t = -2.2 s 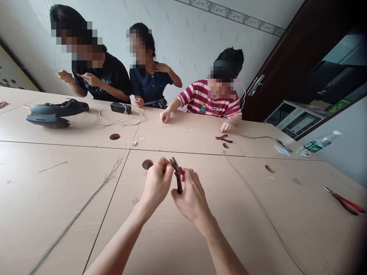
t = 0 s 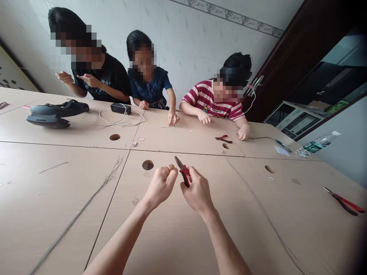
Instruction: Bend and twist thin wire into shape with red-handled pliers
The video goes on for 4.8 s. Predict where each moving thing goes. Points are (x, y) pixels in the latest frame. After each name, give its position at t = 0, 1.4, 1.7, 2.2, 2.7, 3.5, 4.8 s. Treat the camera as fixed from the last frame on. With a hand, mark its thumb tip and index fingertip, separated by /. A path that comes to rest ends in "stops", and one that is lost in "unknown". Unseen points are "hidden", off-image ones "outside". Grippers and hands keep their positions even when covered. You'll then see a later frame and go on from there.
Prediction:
red and black pliers: (184, 172) (185, 171) (185, 172) (185, 174) (200, 174) (201, 176) (203, 177)
thin wire strand: (178, 169) (179, 169) (177, 166) (176, 165) (182, 169) (186, 172) (187, 174)
left hand: (176, 171)/(166, 178) (176, 171)/(168, 179) (173, 168)/(171, 179) (176, 164)/(175, 172) (177, 165)/(176, 173) (184, 167)/(181, 177) (184, 173)/(182, 178)
right hand: (186, 183)/(186, 180) (187, 183)/(185, 178) (187, 184)/(184, 178) (185, 186)/(182, 177) (188, 170)/(189, 177) (188, 173)/(190, 180) (190, 175)/(194, 183)

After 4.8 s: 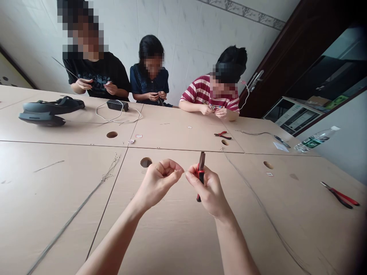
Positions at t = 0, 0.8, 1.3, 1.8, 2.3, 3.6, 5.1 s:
thin wire strand: (185, 172) (184, 172) (184, 172) (183, 173) (182, 172) (151, 195) (174, 190)

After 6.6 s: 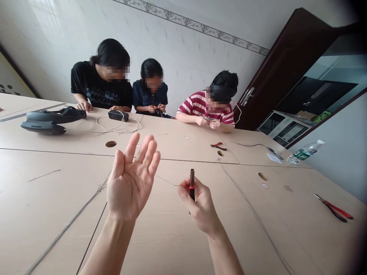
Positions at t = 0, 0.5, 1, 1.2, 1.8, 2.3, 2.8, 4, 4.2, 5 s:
red and black pliers: (192, 188) (191, 189) (201, 183) (205, 182) (204, 181) (198, 184) stops
thin wire strand: (163, 180) (160, 181) (182, 181) (186, 178) (187, 188) (162, 195) (166, 178) (181, 182) stops
left hand: (120, 151)/(136, 136) (148, 151)/(163, 148) (186, 173)/(184, 200) (185, 175)/(186, 204) (197, 202)/(191, 253) (143, 155)/(161, 152) (152, 157)/(172, 158) (175, 181)/(175, 189) stops
right hand: (179, 187)/(182, 195) (178, 187)/(183, 196) (188, 180)/(191, 191) (192, 177)/(196, 187) (191, 178)/(194, 187) (185, 181)/(189, 190) stops

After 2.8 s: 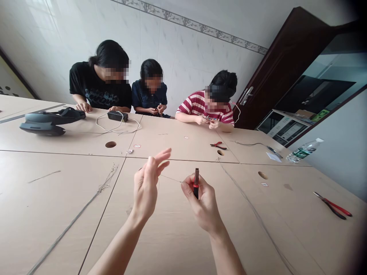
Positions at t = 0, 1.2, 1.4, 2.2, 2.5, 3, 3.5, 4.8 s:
red and black pliers: (196, 186) (196, 185) (197, 185) (197, 185) (197, 184) (197, 183) (186, 180) (184, 182)
thin wire strand: (166, 177) (182, 182) (182, 182) (182, 182) (183, 182) (182, 181) (171, 171) (177, 174)
left hand: (153, 157)/(172, 158) (175, 180)/(175, 188) (175, 180)/(176, 188) (176, 180)/(176, 188) (176, 180)/(176, 188) (177, 180)/(175, 188) (166, 172)/(165, 177) (175, 177)/(173, 183)

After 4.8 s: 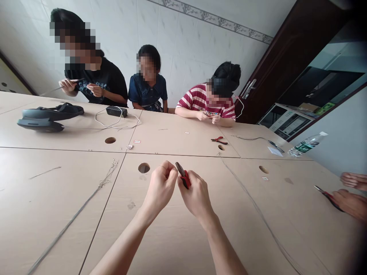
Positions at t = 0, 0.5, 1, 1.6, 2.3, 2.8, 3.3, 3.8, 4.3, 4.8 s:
red and black pliers: (183, 176) (184, 176) (185, 176) (186, 175) (187, 174) (186, 174) (190, 180) (175, 200) (176, 199) (179, 209)
left hand: (174, 172)/(172, 178) (175, 174)/(173, 180) (179, 176)/(165, 183) (179, 175)/(167, 184) (179, 175)/(167, 183) (178, 173)/(168, 183) (166, 165)/(169, 172) (167, 166)/(170, 173) (170, 167)/(172, 176) (179, 171)/(180, 182)
right hand: (181, 179)/(185, 186) (183, 179)/(188, 186) (182, 178)/(189, 186) (183, 178)/(190, 185) (184, 178)/(192, 184) (183, 178)/(190, 185) (182, 183)/(185, 183) (175, 201)/(174, 200) (172, 197)/(175, 195) (186, 177)/(182, 176)

